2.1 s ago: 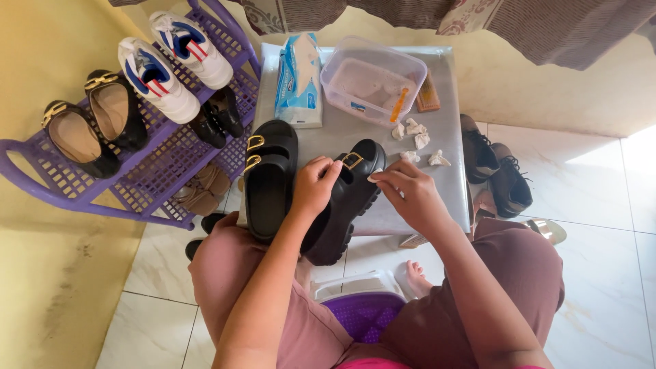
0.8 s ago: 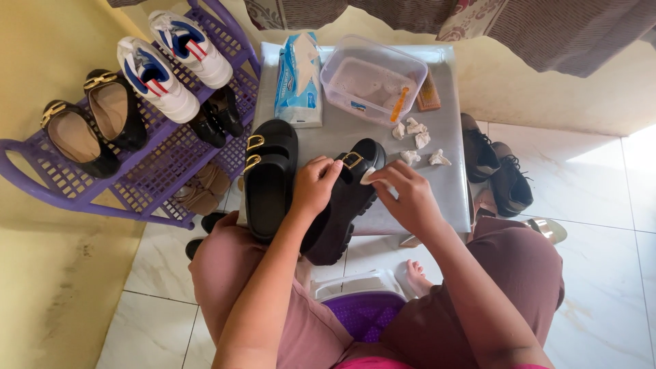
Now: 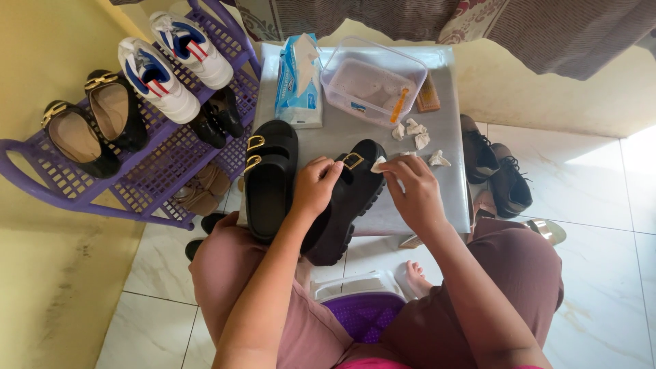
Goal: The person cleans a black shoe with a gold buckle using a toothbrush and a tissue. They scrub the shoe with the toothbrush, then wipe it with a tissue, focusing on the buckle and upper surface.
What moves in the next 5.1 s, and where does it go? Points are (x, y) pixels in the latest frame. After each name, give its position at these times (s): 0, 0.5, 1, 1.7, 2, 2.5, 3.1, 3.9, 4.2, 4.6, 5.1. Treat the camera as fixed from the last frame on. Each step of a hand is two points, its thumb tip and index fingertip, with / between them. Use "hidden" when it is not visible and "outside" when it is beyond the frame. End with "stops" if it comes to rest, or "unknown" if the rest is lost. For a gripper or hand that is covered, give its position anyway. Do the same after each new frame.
crumpled white tissue: (379, 165) (371, 175) (371, 175) (368, 178) (371, 176) (371, 176) (372, 179) (392, 163) (366, 177) (370, 170) (386, 159)
left hand: (341, 163)/(330, 183) (341, 162)/(330, 184) (340, 162)/(330, 184) (341, 162)/(329, 184) (341, 162)/(329, 184) (341, 162)/(330, 184) (341, 162)/(331, 183) (341, 162)/(330, 183) (340, 162)/(331, 182) (341, 162)/(330, 183) (354, 173)/(340, 196)
right hand: (389, 170)/(380, 167) (377, 180)/(370, 179) (379, 179)/(371, 179) (375, 181)/(372, 180) (380, 177)/(378, 178) (379, 179)/(377, 178) (380, 180)/(378, 177) (397, 167)/(404, 167) (375, 181)/(368, 179) (376, 178)/(366, 174) (393, 164)/(383, 159)

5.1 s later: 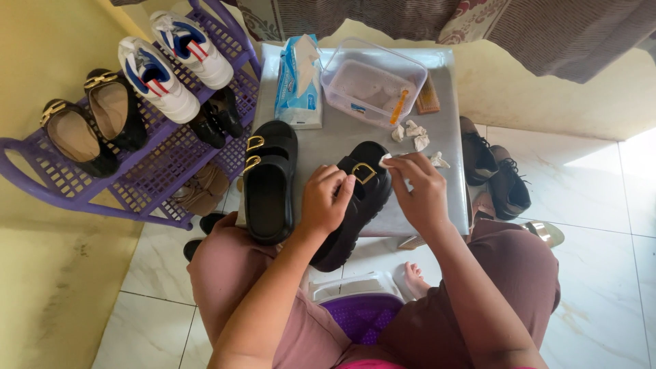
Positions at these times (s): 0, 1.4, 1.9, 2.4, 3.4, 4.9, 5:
black platform sandal with gold buckle: (354, 205) (352, 204) (352, 204) (351, 203) (351, 205) (343, 162) (340, 159)
crumpled white tissue: (385, 161) (391, 153) (401, 156) (390, 175) (390, 177) (377, 166) (364, 187)
left hand: (353, 174)/(339, 198) (376, 199)/(355, 187) (374, 197)/(355, 186) (374, 197)/(354, 186) (374, 198)/(356, 186) (319, 164)/(320, 179) (319, 161)/(318, 178)
right hand: (393, 165)/(383, 161) (398, 157)/(392, 153) (411, 153)/(402, 154) (394, 172)/(386, 174) (395, 175)/(389, 178) (379, 170)/(374, 167) (369, 190)/(364, 190)

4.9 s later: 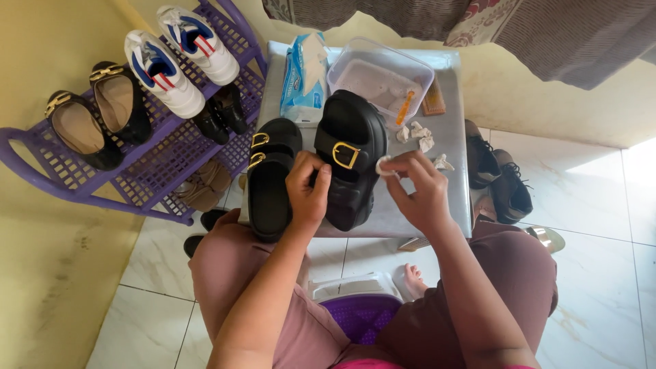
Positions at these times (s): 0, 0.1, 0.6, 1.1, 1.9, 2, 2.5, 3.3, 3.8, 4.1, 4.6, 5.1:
black platform sandal with gold buckle: (351, 161) (347, 157) (336, 156) (341, 156) (344, 174) (352, 188) (354, 198) stops
crumpled white tissue: (384, 166) (370, 186) (365, 201) (366, 198) (383, 179) (379, 177) (378, 172) (379, 171) (358, 210) (342, 243) (350, 227) (363, 201)
left hand: (326, 162)/(326, 177) (326, 159)/(324, 176) (318, 156)/(315, 179) (357, 184)/(347, 168) (331, 171)/(333, 163) (333, 177)/(340, 165) (359, 178)/(354, 181) (352, 174)/(352, 180) stops
right hand: (386, 170)/(381, 167) (375, 189)/(370, 189) (371, 204)/(368, 206) (372, 204)/(368, 202) (384, 187)/(380, 185) (382, 184)/(379, 181) (385, 178)/(380, 176) (385, 178)/(381, 177) (359, 216)/(356, 215) (349, 247)/(348, 246) (357, 230)/(352, 235) (371, 210)/(363, 209)

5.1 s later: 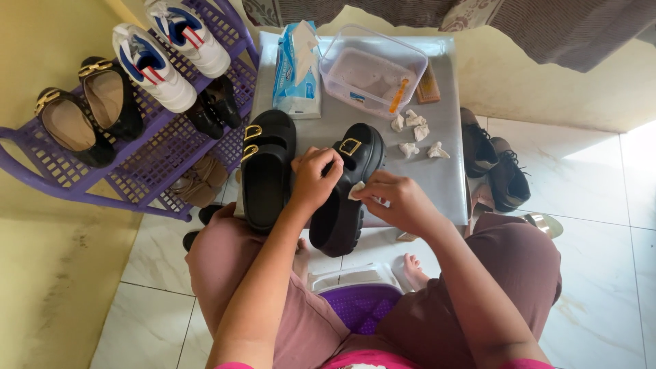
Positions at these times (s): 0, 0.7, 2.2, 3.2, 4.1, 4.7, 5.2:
black platform sandal with gold buckle: (344, 190) (346, 189) (351, 188) (358, 183) (353, 176) stops
crumpled white tissue: (357, 191) (379, 157) (393, 148) (393, 147) (402, 145) (385, 181) (402, 165)
left hand: (340, 163)/(342, 170) (341, 163)/(344, 171) (352, 185)/(361, 161) (357, 180)/(356, 168) (338, 164)/(339, 149) (339, 171)/(336, 150) (337, 172)/(332, 166)
right hand: (364, 199)/(356, 198) (385, 165)/(377, 162) (399, 155)/(394, 150) (399, 152)/(394, 148) (404, 152)/(404, 145) (383, 186)/(386, 176) (403, 166)/(405, 159)

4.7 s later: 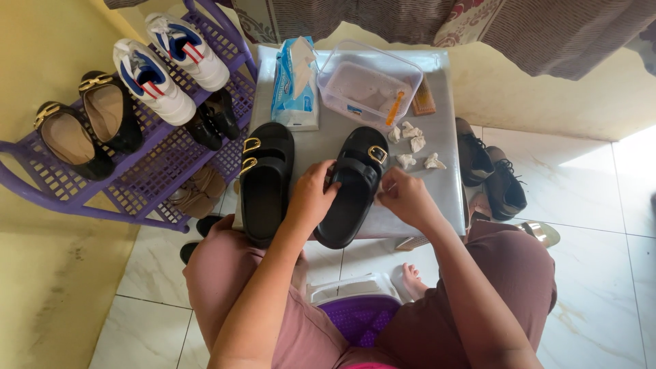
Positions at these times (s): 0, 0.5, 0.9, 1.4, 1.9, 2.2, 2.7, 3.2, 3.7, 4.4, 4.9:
black platform sandal with gold buckle: (353, 187) (351, 189) (359, 182) (364, 177) (356, 172) (355, 171) (348, 167) (352, 168) (352, 165) (351, 163) (346, 162)
crumpled white tissue: (383, 193) (400, 177) (405, 159) (418, 158) (389, 173) (390, 175) (360, 191) (388, 163) (373, 182) (376, 173) (362, 190)
left hand: (338, 183)/(334, 162) (336, 184)/(331, 178) (333, 169)/(331, 168) (329, 167)/(333, 165) (322, 166)/(327, 166) (323, 167)/(326, 168) (316, 166)/(322, 162) (316, 166)/(322, 164) (314, 164)/(319, 164) (320, 162)/(320, 168) (315, 161)/(314, 167)
right hand: (381, 198)/(384, 188) (401, 178)/(403, 171) (404, 171)/(403, 160) (421, 167)/(416, 159) (391, 182)/(382, 179) (392, 183)/(387, 181) (365, 197)/(356, 199) (397, 174)/(386, 168) (375, 191)/(367, 188) (382, 182)/(374, 180) (367, 198)/(359, 196)

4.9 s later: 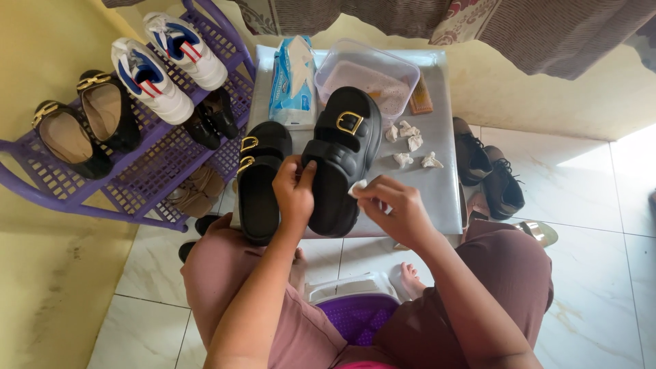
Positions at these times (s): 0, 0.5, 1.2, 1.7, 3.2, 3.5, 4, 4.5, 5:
black platform sandal with gold buckle: (342, 161) (345, 163) (343, 163) (341, 161) (348, 189) stops
crumpled white tissue: (358, 189) (373, 170) (376, 168) (361, 185) (387, 172) (404, 155) (430, 138) (413, 144) (402, 188)
orange toothbrush: (364, 95) (364, 95) (364, 95) (364, 95) (364, 95) (364, 95) (364, 95) (364, 95) (375, 86)
left hand: (312, 161)/(311, 166) (316, 163)/(314, 165) (312, 163)/(313, 167) (310, 163)/(310, 166) (332, 183)/(326, 179) (326, 150)/(326, 148) (346, 106)/(349, 103) (348, 94)/(344, 96) (357, 80)/(356, 85)
right hand: (362, 197)/(355, 195) (374, 182)/(371, 179) (381, 177)/(375, 172) (364, 193)/(359, 191) (392, 179)/(388, 175) (408, 157)/(407, 154) (436, 138)/(436, 132) (416, 151)/(413, 145) (403, 180)/(399, 177)

